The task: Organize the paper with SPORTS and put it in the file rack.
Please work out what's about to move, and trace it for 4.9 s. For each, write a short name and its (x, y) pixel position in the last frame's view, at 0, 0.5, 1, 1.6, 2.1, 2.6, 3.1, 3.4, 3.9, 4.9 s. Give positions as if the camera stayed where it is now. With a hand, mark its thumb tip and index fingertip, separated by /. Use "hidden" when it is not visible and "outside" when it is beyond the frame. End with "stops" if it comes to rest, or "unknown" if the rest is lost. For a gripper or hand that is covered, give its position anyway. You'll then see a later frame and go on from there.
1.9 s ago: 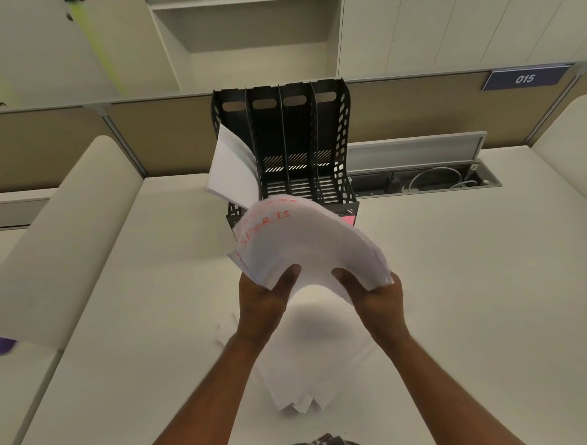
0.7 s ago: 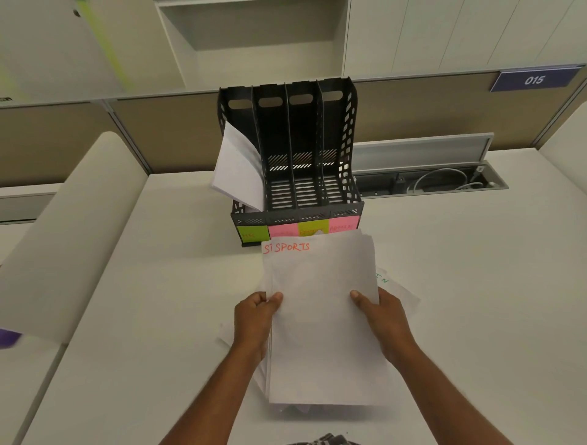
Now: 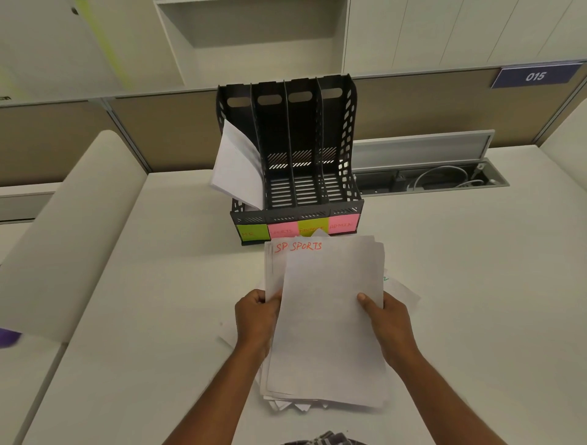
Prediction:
SPORTS paper stack: (326, 321) (330, 321) (339, 319) (335, 321) (334, 326) (331, 326) (339, 328) (334, 328) (339, 330) (341, 323)
left hand: (285, 290)/(278, 306) (279, 286)/(275, 296) (260, 287)/(252, 272) (274, 282)/(282, 281) (268, 273)/(282, 276) (264, 269)/(274, 279) (260, 274)/(263, 262) (276, 277)/(281, 278) (263, 275)/(262, 262) (268, 275)/(272, 268)
right hand: (362, 294)/(360, 290) (369, 294)/(368, 289) (394, 295)/(392, 290) (377, 294)/(375, 286) (373, 296)/(371, 289) (374, 301)/(371, 295) (393, 310)/(392, 304) (379, 306)/(379, 300) (395, 311)/(394, 308) (408, 304)/(408, 306)

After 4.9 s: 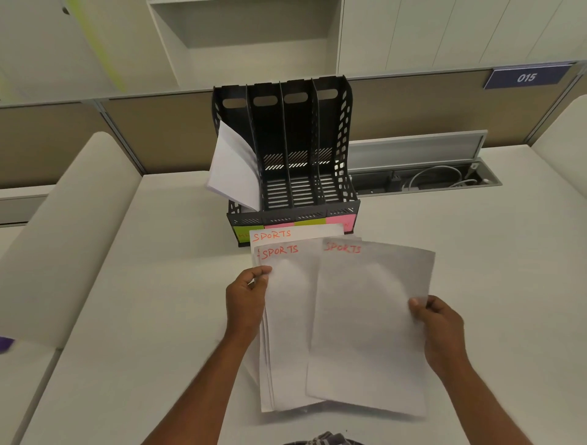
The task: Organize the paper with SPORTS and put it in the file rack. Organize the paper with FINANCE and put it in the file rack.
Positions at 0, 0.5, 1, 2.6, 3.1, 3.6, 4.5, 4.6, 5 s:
SPORTS paper stack: (339, 324) (323, 326) (323, 309) (289, 214) (268, 128) (272, 156) (274, 167) stops
FINANCE paper stack: hidden hidden hidden (306, 326) (306, 326) (306, 326) (320, 332) stops
left hand: (265, 277)/(269, 270) (275, 275)/(274, 269) (287, 284)/(279, 264) (274, 184)/(263, 176) (268, 135)/(276, 141) (274, 154)/(280, 160) (286, 304)/(276, 283) (287, 305)/(277, 284) (277, 308)/(278, 311)
right hand: (405, 303)/(404, 305) (361, 296)/(374, 283) (348, 289)/(348, 283) (321, 247)/(310, 224) (286, 170)/(287, 154) (286, 199)/(281, 198) (354, 328)/(378, 301) (356, 325)/(377, 298) (371, 306)/(395, 278)

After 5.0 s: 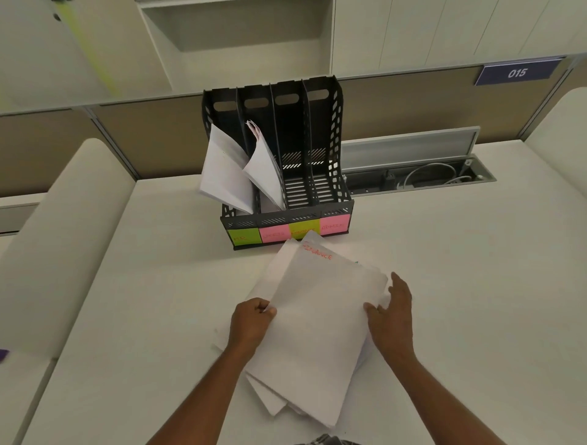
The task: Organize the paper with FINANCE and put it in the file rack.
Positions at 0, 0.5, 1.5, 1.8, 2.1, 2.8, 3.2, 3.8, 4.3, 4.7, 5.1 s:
FINANCE paper stack: (316, 330) (312, 322) (309, 333) (289, 362) (294, 362) (288, 364) (285, 365) (295, 366) (291, 361) (330, 314) (350, 338)
ADMIN paper stack: (273, 275) (273, 275) (273, 275) (273, 275) (308, 288) (307, 286) (302, 300) (321, 294) (317, 295) (421, 280) (421, 280)
left hand: (273, 311)/(273, 313) (265, 299)/(276, 307) (279, 323)/(278, 305) (254, 310)/(269, 318) (252, 311)/(272, 307) unknown
right hand: (367, 306)/(390, 278) (358, 296)/(362, 294) (347, 308)/(348, 289) (374, 322)/(361, 297) (348, 288)/(358, 280) (347, 296)/(350, 280) (353, 325)/(335, 311) (397, 298)/(400, 283) (386, 287)/(391, 265) (377, 290)/(371, 275) (386, 294)/(389, 279)

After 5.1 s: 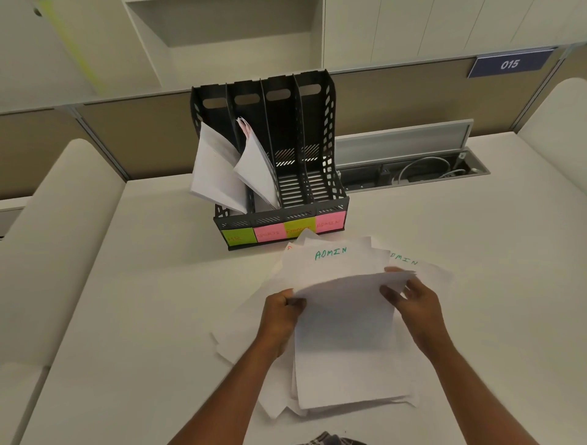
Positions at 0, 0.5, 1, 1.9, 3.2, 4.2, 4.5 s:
FINANCE paper stack: (349, 338) (383, 310) (353, 340) (352, 342) (336, 339) (349, 343) (351, 344)
left hand: (304, 301)/(313, 298) (322, 306)/(319, 272) (273, 271)/(267, 257) (261, 254)/(261, 249) (202, 160)/(206, 158) (274, 274)/(264, 264) (260, 270)/(253, 262)
right hand: (384, 292)/(386, 275) (424, 280)/(420, 275) (394, 303)/(389, 302) (395, 304)/(391, 300) (373, 295)/(369, 302) (377, 303)/(374, 304) (380, 303)/(376, 308)

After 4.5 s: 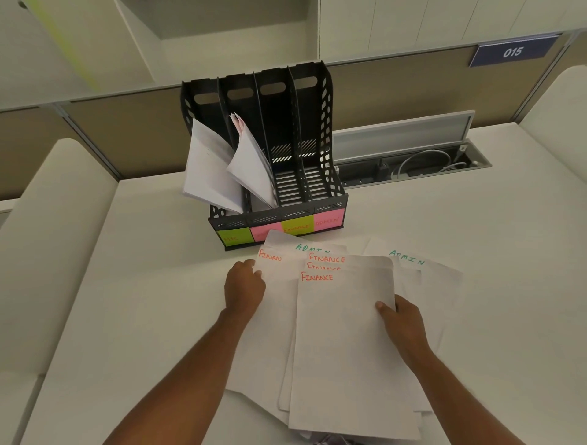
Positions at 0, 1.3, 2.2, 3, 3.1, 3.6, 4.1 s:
FINANCE paper stack: (352, 345) (351, 344) (320, 334) (318, 327) (317, 327) (319, 325) (317, 306)
left hand: (258, 271)/(251, 262) (161, 165)/(158, 156) (284, 286)/(284, 297) (281, 288)/(284, 282) (281, 289)/(284, 283) (280, 291)/(277, 283) (272, 275)/(276, 271)
right hand: (381, 303)/(377, 307) (381, 301)/(376, 305) (361, 296)/(353, 280) (375, 239)/(364, 240) (370, 231)/(362, 235) (368, 228)/(367, 227) (349, 279)/(344, 273)

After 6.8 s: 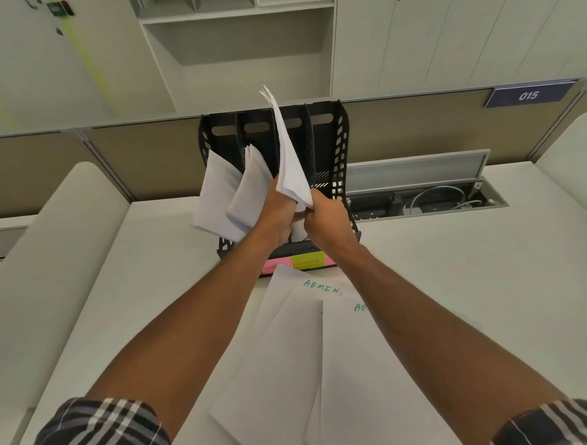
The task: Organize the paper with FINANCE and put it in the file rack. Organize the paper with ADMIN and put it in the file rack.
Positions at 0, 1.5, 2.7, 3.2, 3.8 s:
FINANCE paper stack: (291, 165) (297, 196) stops
ADMIN paper stack: (321, 362) (337, 390) (340, 391) (342, 386) (380, 391)
left hand: (295, 185)/(299, 187) (293, 352)/(294, 346) (294, 354)/(298, 347) (297, 350)/(298, 343) (282, 347)/(269, 329)
right hand: (312, 211)/(308, 202) (380, 365)/(382, 369) (430, 342)/(423, 336) (405, 334)/(383, 334) (420, 369)/(417, 369)

